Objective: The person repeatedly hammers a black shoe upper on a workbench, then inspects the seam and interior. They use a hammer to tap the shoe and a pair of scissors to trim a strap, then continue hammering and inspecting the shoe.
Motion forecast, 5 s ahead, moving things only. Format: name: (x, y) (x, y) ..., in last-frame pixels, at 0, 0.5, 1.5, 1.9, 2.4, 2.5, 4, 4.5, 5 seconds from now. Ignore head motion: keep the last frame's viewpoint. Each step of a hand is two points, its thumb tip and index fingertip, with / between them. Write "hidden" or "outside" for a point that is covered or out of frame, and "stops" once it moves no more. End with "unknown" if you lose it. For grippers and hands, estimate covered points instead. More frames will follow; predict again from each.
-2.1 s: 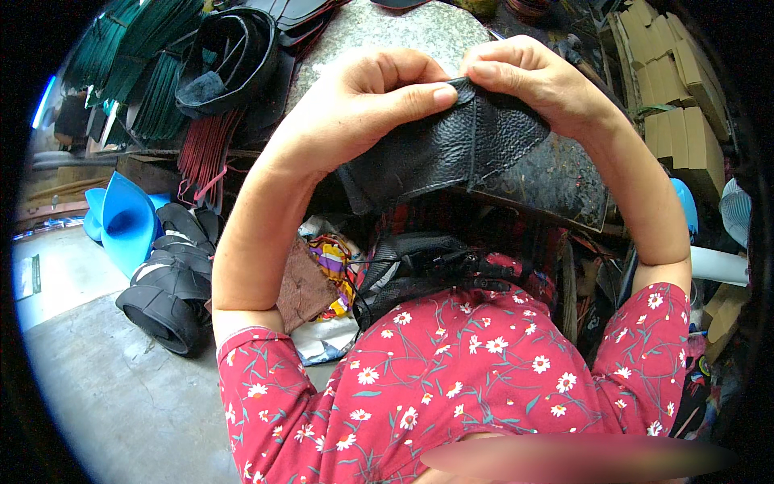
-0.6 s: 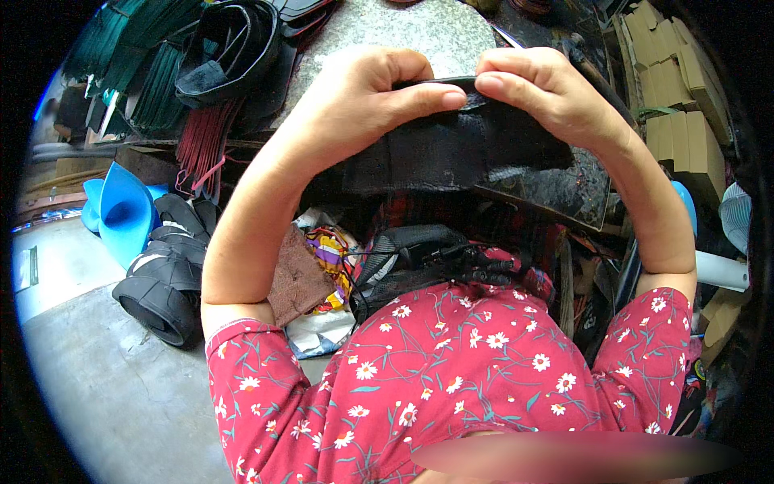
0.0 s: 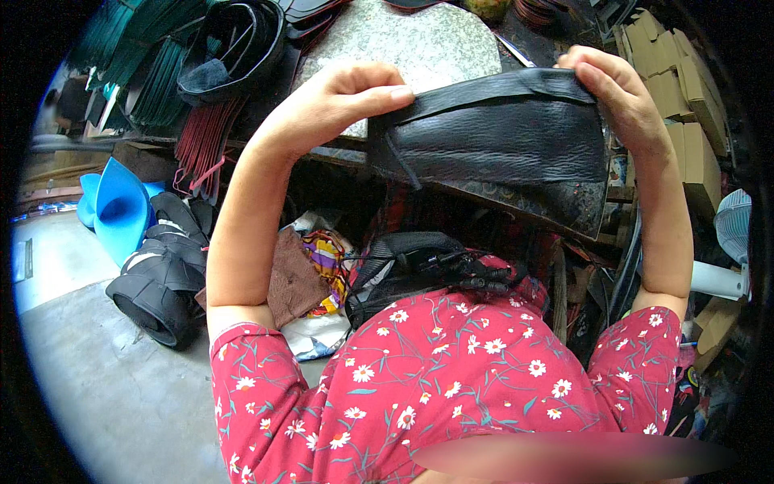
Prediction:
black leather shoe upper: (490, 127) (478, 123) (403, 81) (420, 65) (424, 60) (424, 61) (419, 55) (415, 62) (420, 57)
wooden-handled hammer: hidden hidden hidden hidden (585, 74) (588, 74) (467, 79) (453, 86) (480, 81)
left hand: (412, 95)/(405, 109) (410, 69)/(400, 69) (326, 97)/(301, 73) (369, 113)/(382, 70) (399, 77)/(379, 26) (398, 72)/(377, 24) (396, 69)/(363, 25) (363, 13)/(377, 37) (367, 29)/(359, 26)
right hand: (576, 70)/(567, 86) (554, 79)/(557, 95) (505, 79)/(484, 56) (527, 66)/(503, 59) (591, 87)/(598, 73) (594, 91)/(600, 77) (495, 92)/(481, 64) (484, 110)/(473, 79) (501, 96)/(487, 58)

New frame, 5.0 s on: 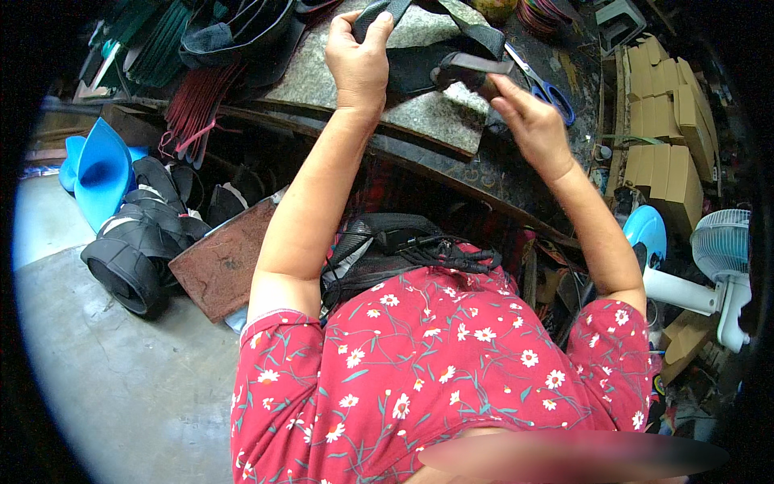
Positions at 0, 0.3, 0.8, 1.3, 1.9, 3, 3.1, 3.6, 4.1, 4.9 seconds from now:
black leather shoe upper: (423, 48) (427, 50) (416, 43) (429, 65) (432, 69) (443, 49) (438, 47) (414, 67) (449, 51) (447, 49)
wooden-handled hammer: (479, 77) (511, 46) (446, 77) (466, 93) (524, 62) (473, 82) (473, 83) (471, 80) (473, 74) (464, 83)
left hand: (379, 15)/(370, 12) (371, 27)/(365, 22) (371, 3)/outside (325, 14)/(342, 32) (345, 8)/(365, 24) (374, 23)/outside (365, 22)/(373, 2) (359, 83)/(350, 66) (396, 68)/(370, 61) (403, 68)/(381, 54)
right hand: (496, 94)/(488, 58) (510, 83)/(508, 47) (469, 107)/(463, 74) (478, 102)/(469, 66) (526, 99)/(527, 67) (491, 110)/(488, 80) (491, 110)/(488, 79) (493, 105)/(487, 73) (492, 103)/(487, 72) (484, 104)/(479, 75)

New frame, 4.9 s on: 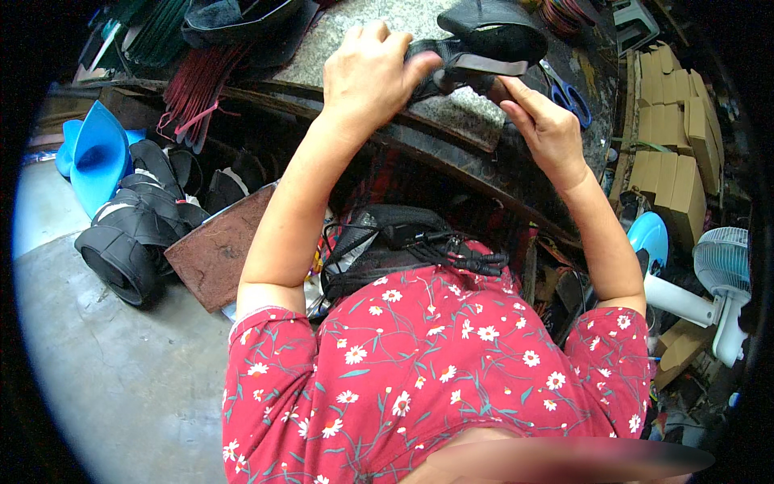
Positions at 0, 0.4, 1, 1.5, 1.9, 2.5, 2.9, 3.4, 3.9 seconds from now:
black leather shoe upper: (472, 42) (453, 53) (451, 43) (445, 43) (442, 46) (445, 47) (428, 31) (479, 26) (458, 37)
wooden-handled hammer: (486, 79) (514, 55) (453, 98) (479, 74) (509, 64) (531, 69) (524, 70) (516, 66) (509, 69)
left hand: (424, 58)/(401, 43) (407, 61)/(391, 48) (377, 75)/(365, 66) (373, 76)/(360, 66) (370, 79)/(357, 68) (361, 80)/(349, 72) (324, 31)/(316, 20) (486, 52)/outside (451, 55)/outside
right hand: (505, 102)/(502, 72) (530, 86)/(528, 52) (476, 116)/(465, 77) (502, 99)/(495, 65) (531, 94)/(527, 60) (547, 92)/(548, 66) (533, 94)/(532, 64) (522, 72)/(513, 55) (520, 89)/(515, 57)

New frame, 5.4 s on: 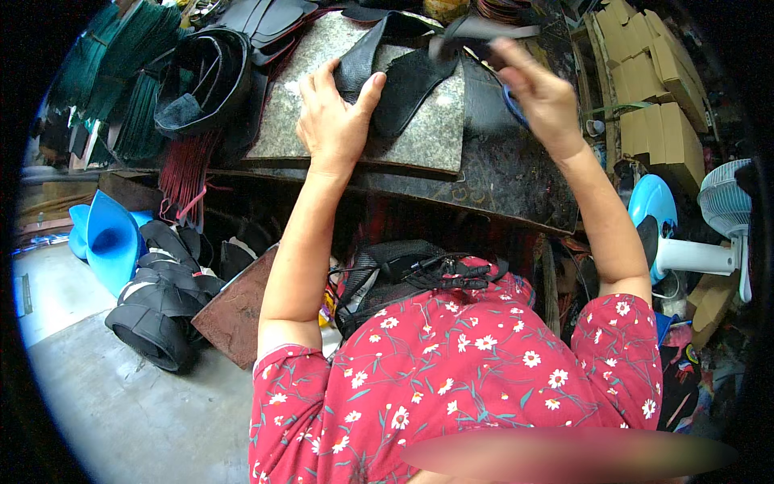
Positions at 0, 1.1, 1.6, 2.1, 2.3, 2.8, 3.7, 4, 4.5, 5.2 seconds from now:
black leather shoe upper: (399, 70) (372, 58) (381, 75) (380, 85) (376, 83) (366, 76) (358, 86) (364, 88) (389, 90) (372, 50)
wooden-handled hammer: (486, 42) (499, 158) stops
blue-handled scissors: (514, 103) (512, 87) (521, 62) (476, 95) (499, 94) (504, 88) (488, 92) (475, 96) (522, 62) (496, 95)
left hand: (385, 79)/(332, 62) (419, 94)/(407, 88) (373, 71)/(385, 52) (367, 81)/(379, 57) (366, 80)/(378, 56) (383, 94)/(388, 65) (343, 61)/(353, 45) (352, 60)/(363, 42) (482, 80)/(438, 64) (335, 30)/(348, 24)
right hand: (498, 68)/(492, 39) (535, 115)/(540, 95) (534, 94)/(527, 76) (480, 122)/(503, 91) (496, 125)/(519, 97) (514, 122)/(535, 95) (497, 126)/(519, 91) (491, 122)/(513, 100) (514, 75)/(514, 78) (497, 125)/(509, 105)

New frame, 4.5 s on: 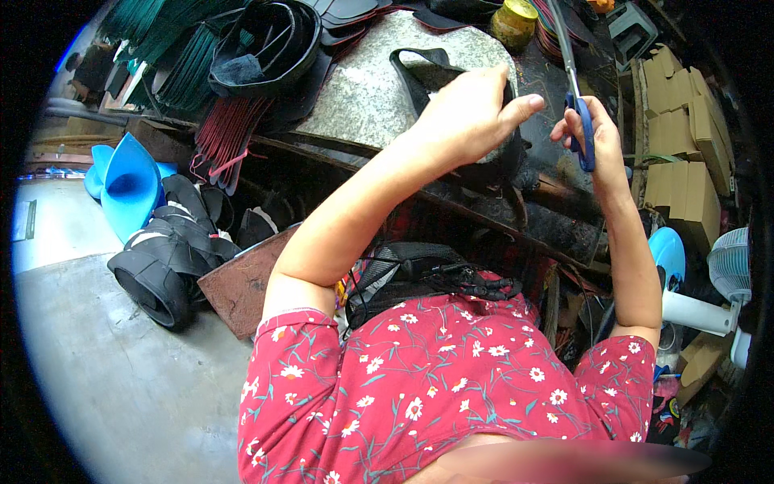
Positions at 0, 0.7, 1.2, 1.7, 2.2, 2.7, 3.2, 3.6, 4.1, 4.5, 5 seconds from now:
black leather shoe upper: (453, 97) (447, 56) (453, 65) (446, 69) (410, 84) (470, 105) (427, 72) (450, 122) (453, 121) (460, 123) (460, 120)
wooden-handled hammer: (538, 185) (538, 185) (538, 185) (538, 185) (538, 185) (538, 185) (538, 185) (562, 141) (539, 69) (549, 90) (503, 143)
blue-handled scissors: (577, 99) (549, 124) (539, 127) (530, 138) (562, 127) (561, 130) (559, 137) stops
left hand: (541, 107)/(501, 83) (419, 29)/(429, 26) (441, 36)/(409, 41) (437, 46)/(424, 38) (423, 60)/(430, 48) (431, 74)/(394, 72) (412, 8)/outside (435, 122)/(432, 86) (439, 123)/(439, 98) (448, 119)/(448, 93) (440, 139)/(443, 104)
right hand: (566, 109)/(565, 112) (543, 151)/(557, 135) (557, 159)/(568, 125) (547, 165)/(565, 143) (568, 129)/(576, 118) (523, 99)/(500, 89) (557, 165)/(559, 133) (578, 163)/(578, 141) (555, 110)/(550, 80) (544, 133)/(540, 101) (532, 156)/(526, 121)

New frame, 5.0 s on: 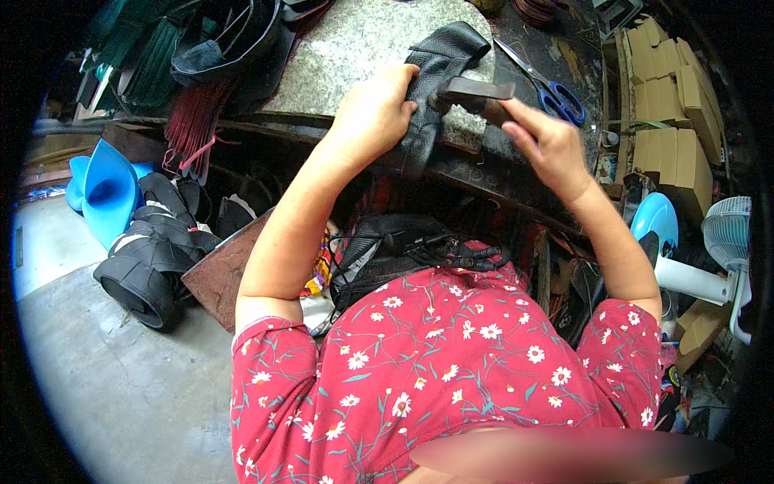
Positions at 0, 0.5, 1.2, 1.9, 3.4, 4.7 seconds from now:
black leather shoe upper: (435, 85) (433, 88) (437, 83) (409, 74) (450, 35) (425, 62)
wooden-handled hammer: (481, 103) (490, 62) (482, 83) (577, 44) (514, 67) (479, 82)
left hand: (415, 105)/(416, 69) (406, 102)/(416, 69) (413, 91)/(421, 63) (347, 7)/outside outside (384, 40)/(388, 31)
right hand: (515, 116)/(505, 80) (520, 87)/(512, 53) (513, 107)/(504, 71) (594, 78)/(587, 42) (536, 100)/(531, 71) (509, 111)/(504, 75)

